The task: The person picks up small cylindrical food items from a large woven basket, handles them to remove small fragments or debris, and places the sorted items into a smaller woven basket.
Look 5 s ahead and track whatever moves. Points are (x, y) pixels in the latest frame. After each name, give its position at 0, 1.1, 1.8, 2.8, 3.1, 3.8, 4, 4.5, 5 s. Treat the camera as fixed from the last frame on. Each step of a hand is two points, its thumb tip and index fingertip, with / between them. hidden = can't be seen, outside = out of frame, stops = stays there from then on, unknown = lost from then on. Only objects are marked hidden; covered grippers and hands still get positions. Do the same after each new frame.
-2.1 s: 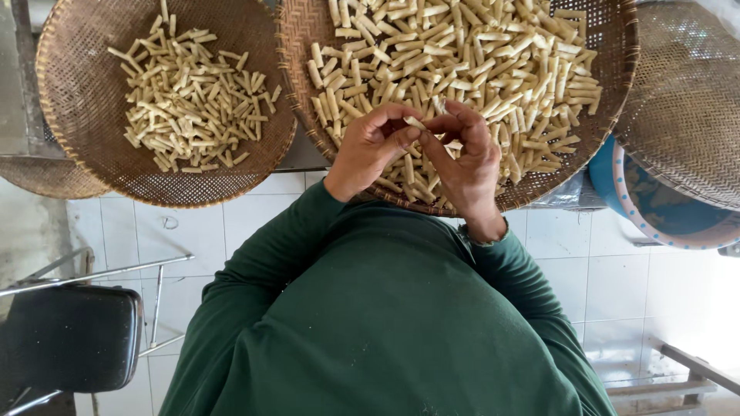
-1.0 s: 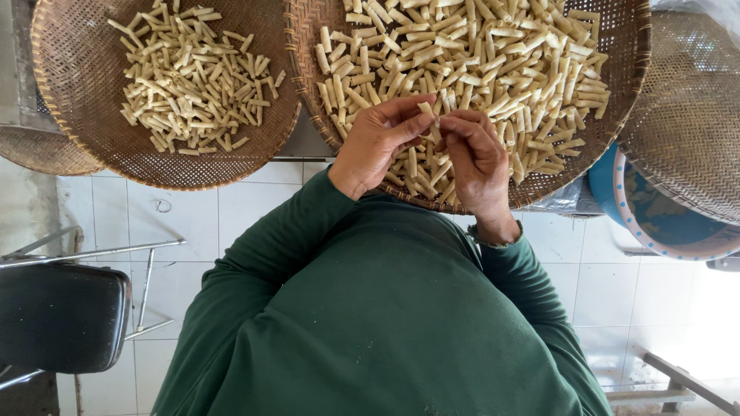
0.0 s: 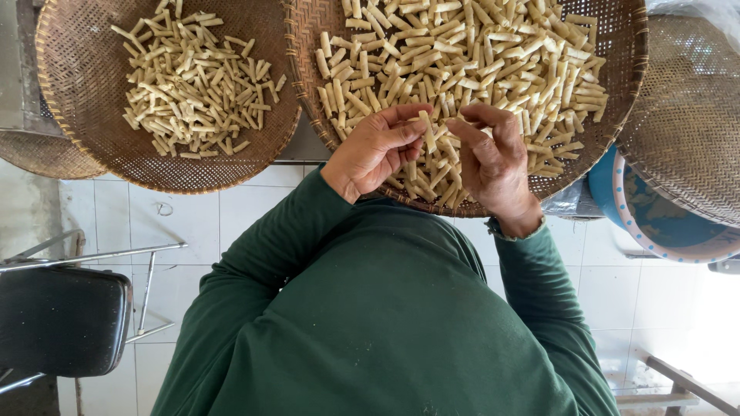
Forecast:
pale cylindrical food stick: (427, 131) (427, 129) (398, 109) (334, 109) (299, 98) hidden hidden hidden hidden
left hand: (417, 126)/(430, 110) (418, 123)/(431, 108) (389, 113)/(392, 86) (329, 116)/(325, 88) (292, 100)/(286, 84) (217, 46)/(205, 41) (357, 44)/(366, 37) (379, 41)/(387, 36) (385, 43)/(378, 18)
right hand: (468, 131)/(452, 122) (474, 133)/(443, 122) (406, 137)/(434, 116) (355, 128)/(369, 104) (363, 145)/(371, 117) (482, 167)/(499, 154) (484, 170)/(501, 161) stops

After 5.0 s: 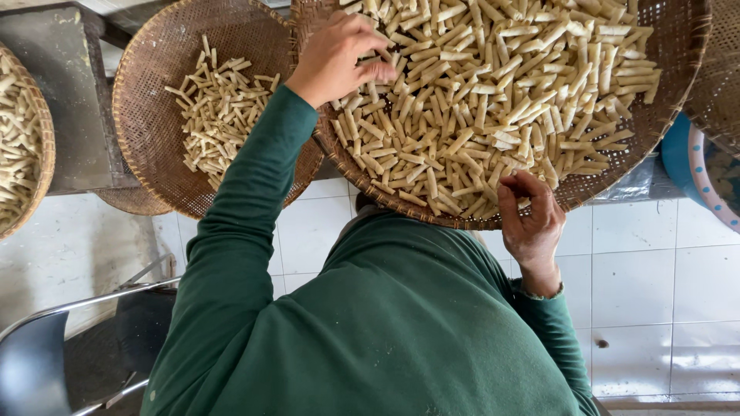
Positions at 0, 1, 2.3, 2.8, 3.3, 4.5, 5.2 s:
pale cylindrical food stick: hidden hidden hidden (469, 108) (444, 116) (436, 123) (430, 129)
left hand: (388, 66)/(378, 43) outside outside (462, 121)/(483, 92) (443, 132)/(449, 103) (435, 135)/(440, 107) (421, 136)/(427, 110)
right hand: (502, 186)/(517, 173) (495, 196)/(512, 181) (530, 169)/(540, 150) (479, 145)/(487, 117) (453, 147)/(453, 124) (452, 146)/(445, 130) (452, 147)/(442, 124)

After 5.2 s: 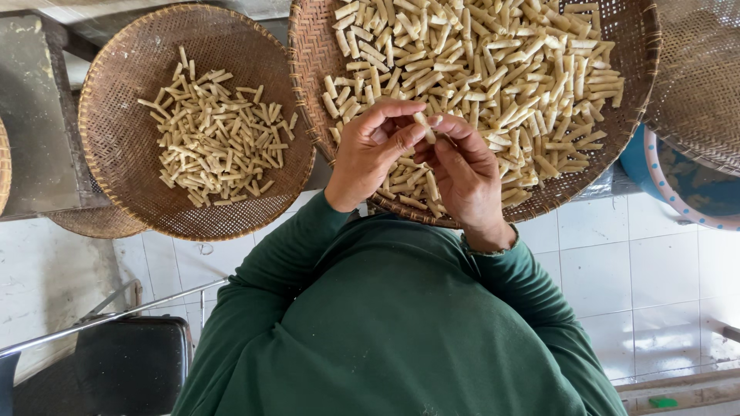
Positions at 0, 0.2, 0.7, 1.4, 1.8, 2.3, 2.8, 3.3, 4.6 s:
pale cylindrical food stick: (424, 127) (421, 123) (416, 134) (390, 145) (381, 148) (375, 144) (377, 142) (377, 141) hidden
left hand: (417, 134)/(422, 109) (416, 133)/(419, 109) (408, 146)/(409, 123) (384, 153)/(379, 138) (377, 156)/(369, 143) (370, 150)/(365, 138) (374, 152)/(367, 128) (352, 142)/(367, 125) (400, 42)/(409, 30)
right hand: (445, 144)/(436, 122) (442, 146)/(435, 130) (428, 150)/(456, 121) (401, 163)/(429, 139) (393, 162)/(420, 139) (387, 157)/(409, 130) (389, 154)/(413, 127) (389, 154)/(413, 125) (490, 174)/(521, 154)

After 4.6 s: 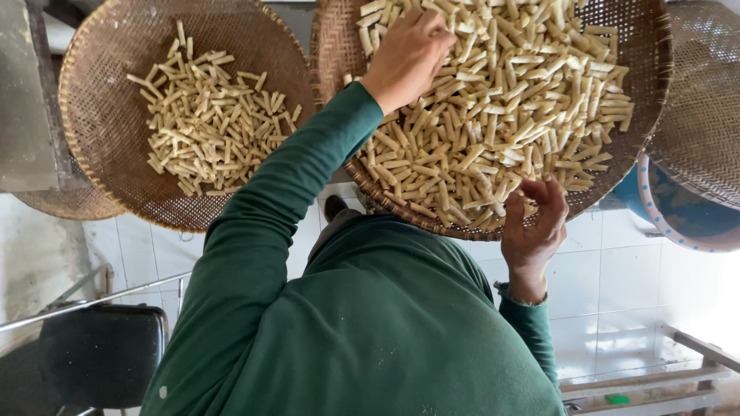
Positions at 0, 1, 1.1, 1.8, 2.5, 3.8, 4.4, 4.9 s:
handful of pale food sticks: hidden hidden hidden (479, 30) (446, 49) hidden hidden hidden
pale cylindrical food stick: hidden hidden hidden hidden hidden hidden (433, 111) (412, 113)
left hand: (435, 49)/(445, 38) outside outside (446, 75)/(428, 18) (424, 84)/(416, 31) (379, 154)/(373, 133) (429, 128)/(433, 101) (403, 118)/(403, 98)
right hand: (516, 194)/(552, 177) (549, 151)/(576, 130) (547, 116)/(578, 85) (496, 40)/outside (436, 88)/outside (504, 13)/outside (435, 116)/(474, 39) (453, 136)/(442, 120)

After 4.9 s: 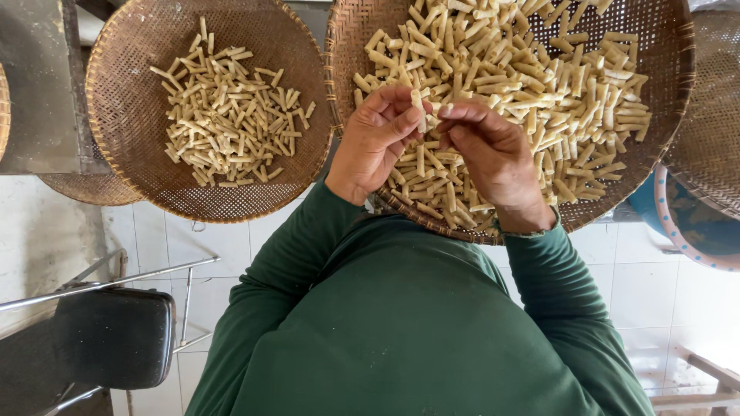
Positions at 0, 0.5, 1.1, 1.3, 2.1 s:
pale cylindrical food stick: (419, 110) (435, 111) hidden hidden hidden
left hand: (409, 115)/(410, 95) (427, 138)/(428, 121) (399, 144)/(400, 134) (398, 141)/(400, 128) (357, 151)/(358, 138)
right hand: (458, 134)/(447, 117) (523, 61)/(536, 44) (502, 24)/outside (503, 9)/outside (610, 77)/(652, 32)

